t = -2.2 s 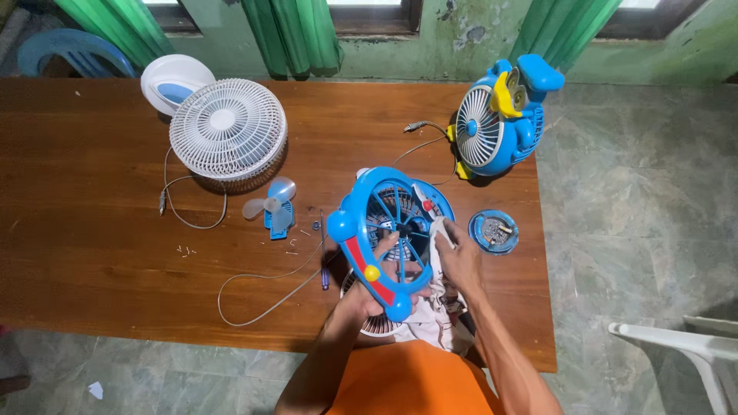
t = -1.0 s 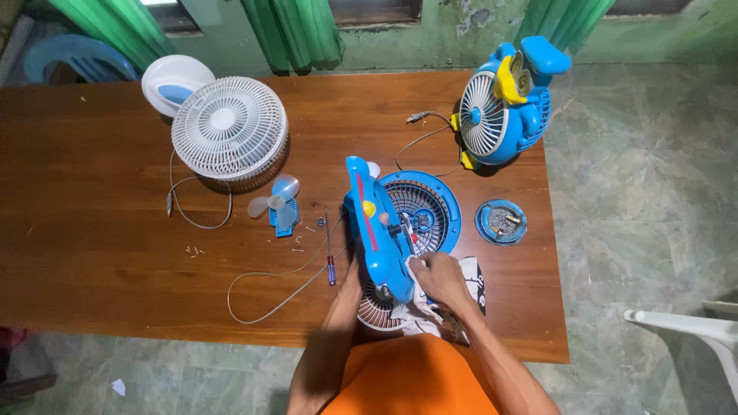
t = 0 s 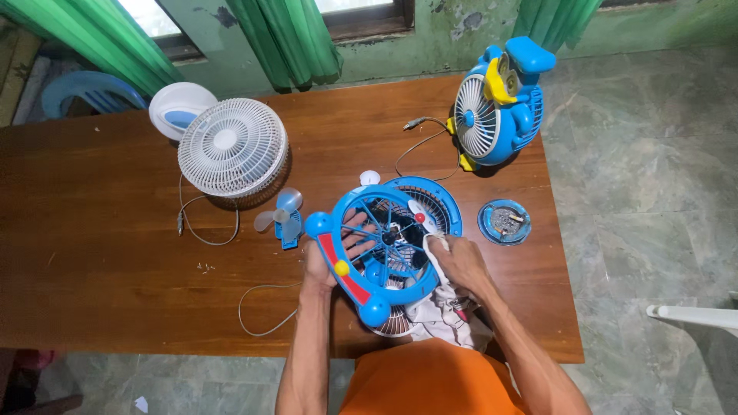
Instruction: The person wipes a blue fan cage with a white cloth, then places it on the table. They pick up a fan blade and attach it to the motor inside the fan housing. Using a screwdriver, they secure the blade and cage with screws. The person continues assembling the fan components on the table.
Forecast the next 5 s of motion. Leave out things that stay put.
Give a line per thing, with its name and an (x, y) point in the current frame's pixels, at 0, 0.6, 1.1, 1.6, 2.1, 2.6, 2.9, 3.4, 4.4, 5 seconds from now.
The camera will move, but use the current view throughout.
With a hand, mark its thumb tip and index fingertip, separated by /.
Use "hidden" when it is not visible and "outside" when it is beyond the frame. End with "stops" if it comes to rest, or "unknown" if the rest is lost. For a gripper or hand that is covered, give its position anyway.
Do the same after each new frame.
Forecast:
blue cartoon-face fan cage: (384, 242) (381, 234) (387, 232) (388, 231) (395, 221) (398, 223) (399, 219) (412, 210) (414, 211) (401, 226)
white cloth: (439, 303) (440, 299) (434, 305) (433, 306) (424, 298) (428, 300) (424, 300) (428, 304) (427, 302) (434, 307)
left hand: (328, 219)/(354, 211) (331, 227)/(345, 232) (345, 221)/(356, 227) (343, 221)/(355, 226) (359, 226)/(369, 227) (362, 228)/(371, 228) (367, 226)/(370, 226) (382, 236)/(384, 233) (381, 239)/(385, 235) (379, 231)/(381, 240)
right hand: (432, 239)/(442, 250) (445, 234)/(453, 247) (416, 260)/(420, 259) (418, 258)/(419, 256) (410, 253)/(418, 257) (415, 259)/(420, 261) (408, 258)/(419, 260) (409, 260)/(417, 278) (408, 256)/(412, 268) (412, 273)/(419, 271)

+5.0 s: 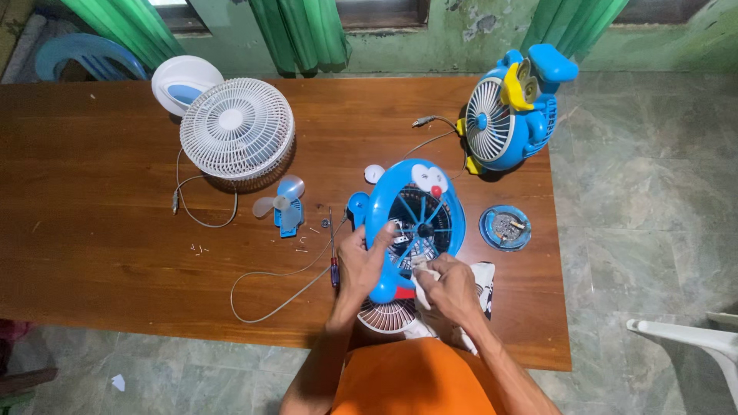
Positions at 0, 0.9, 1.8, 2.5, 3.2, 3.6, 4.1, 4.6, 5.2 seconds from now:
blue cartoon-face fan cage: (413, 225) (419, 220) (414, 223) (415, 221) (420, 212) (415, 218) (419, 225) (419, 225) (401, 240)
left hand: (390, 228)/(390, 237) (394, 249)/(395, 249) (372, 232)/(373, 239) (390, 244)/(388, 249) (382, 244)/(384, 246) (368, 228)/(378, 222) (392, 252)/(396, 243) (380, 251)/(386, 243) (358, 215)/(366, 231)
right hand: (419, 273)/(425, 271) (424, 245)/(424, 250) (424, 247)/(429, 249) (418, 247)/(417, 254) (413, 262)/(415, 268) (418, 265)/(425, 260) (424, 248)/(421, 259) (415, 254)/(411, 268) (413, 250)/(413, 242)

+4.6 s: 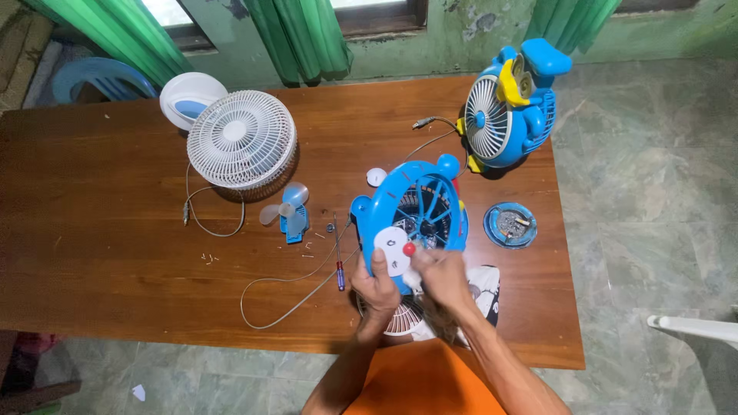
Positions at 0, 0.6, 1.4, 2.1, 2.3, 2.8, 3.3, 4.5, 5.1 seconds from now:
blue cartoon-face fan cage: (415, 224) (398, 239) (364, 245) (400, 263) (403, 256) (403, 248) (379, 263) (366, 311) (360, 332)
white cloth: (452, 307) (438, 301) (446, 291) (451, 292) (447, 302) (455, 300) (456, 300) (470, 292) (470, 292)
left hand: (377, 251)/(384, 242) (355, 216)/(364, 232) (326, 216)/(334, 228) (391, 235)/(387, 247) (395, 233)/(385, 248) (362, 219)/(368, 233) (336, 239)/(344, 246) (307, 333)/(329, 322) (302, 363)/(326, 348)
right hand: (413, 252)/(410, 266) (410, 248)/(410, 241) (450, 238)/(447, 244) (437, 236)/(435, 244) (425, 244)/(420, 247) (450, 243)/(451, 246) (467, 244)/(466, 239) (462, 290)/(470, 274) (427, 299)/(419, 300)

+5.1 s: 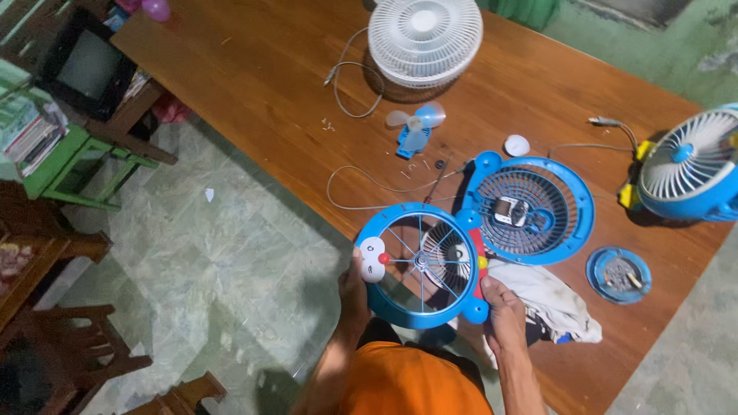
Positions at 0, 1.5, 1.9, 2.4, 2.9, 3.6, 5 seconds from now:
blue cartoon-face fan cage: (419, 264) (304, 167) (289, 161) (286, 157) (286, 151) stops
small white round grille: (450, 256) (450, 256) (450, 256) (450, 256) (450, 256) (437, 246) (388, 214)
left hand: (355, 253)/(378, 257) (288, 192)/(286, 192) (268, 180)/(265, 180) (262, 173)/(264, 175) (266, 166)/(262, 183) (342, 201)/(348, 190) (365, 211)/(371, 212)
right hand: (488, 282)/(478, 279) (332, 175)/(331, 177) (311, 168)/(312, 170) (298, 166)/(302, 166) (329, 173)/(335, 173) (405, 230)/(413, 231) (347, 228)/(357, 220)

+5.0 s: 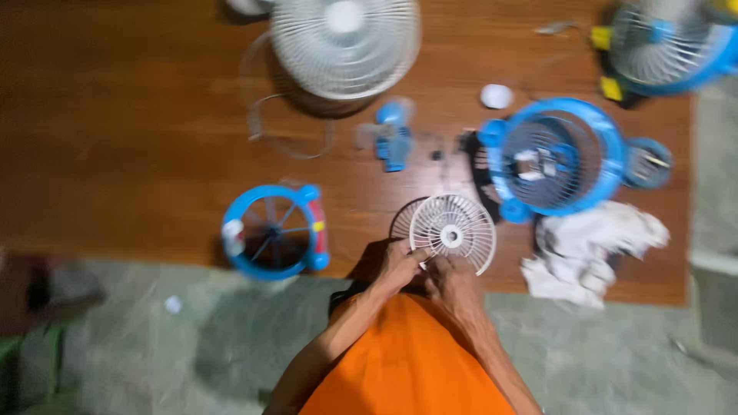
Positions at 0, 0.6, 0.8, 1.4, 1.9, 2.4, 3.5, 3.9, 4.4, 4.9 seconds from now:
small white round grille: (451, 235) (290, 232) (278, 230) (267, 229) (274, 225) stops
blue fan housing with motor: (556, 159) (556, 159) (556, 159) (556, 159) (556, 159) (556, 159) (528, 169) (526, 170) (530, 173) (533, 171)
left hand: (430, 249)/(433, 245) (292, 258)/(295, 252) (277, 256)/(281, 251) (263, 258)/(263, 262) (317, 239)/(308, 232) (510, 186)/(495, 180) (483, 197)/(474, 185) (481, 208)/(469, 199) (484, 207)/(473, 203) (485, 208)/(473, 204)
right hand: (430, 280)/(435, 266) (319, 268)/(320, 257) (313, 267)/(315, 262) (324, 260)/(326, 254) (392, 245)/(394, 242) (555, 232)/(547, 231) (586, 208)/(579, 211) (590, 185)/(600, 181) (537, 169)/(539, 167) (534, 163)/(542, 165)

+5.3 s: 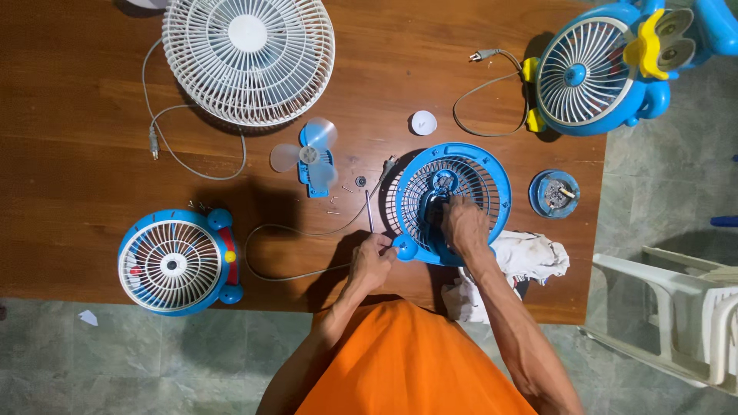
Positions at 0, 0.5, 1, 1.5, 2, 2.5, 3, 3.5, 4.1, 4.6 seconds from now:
translucent fan blade: (308, 154) (308, 154) (308, 154) (308, 154) (308, 154) (308, 154) (309, 154) (277, 176) (264, 181) (266, 178)
small blue motor cover: (315, 174) (315, 174) (315, 174) (315, 174) (315, 174) (315, 174) (315, 174) (315, 174) (330, 162) (341, 164)
left hand: (396, 249)/(387, 242) (395, 248)/(387, 241) (390, 245)/(387, 246) (376, 243)/(373, 245) (371, 245)/(369, 247) (329, 191)/(337, 196) (327, 184)/(332, 184) (289, 218)/(292, 214) (274, 220)/(280, 214) (275, 216)/(280, 211)
right hand: (445, 204)/(454, 205) (446, 200)/(454, 205) (449, 196)/(450, 216) (501, 242)/(485, 254) (486, 249)/(471, 262) (455, 241)/(442, 255) (389, 230)/(383, 246) (345, 207)/(345, 224) (326, 169)/(323, 190) (345, 173)/(346, 188)

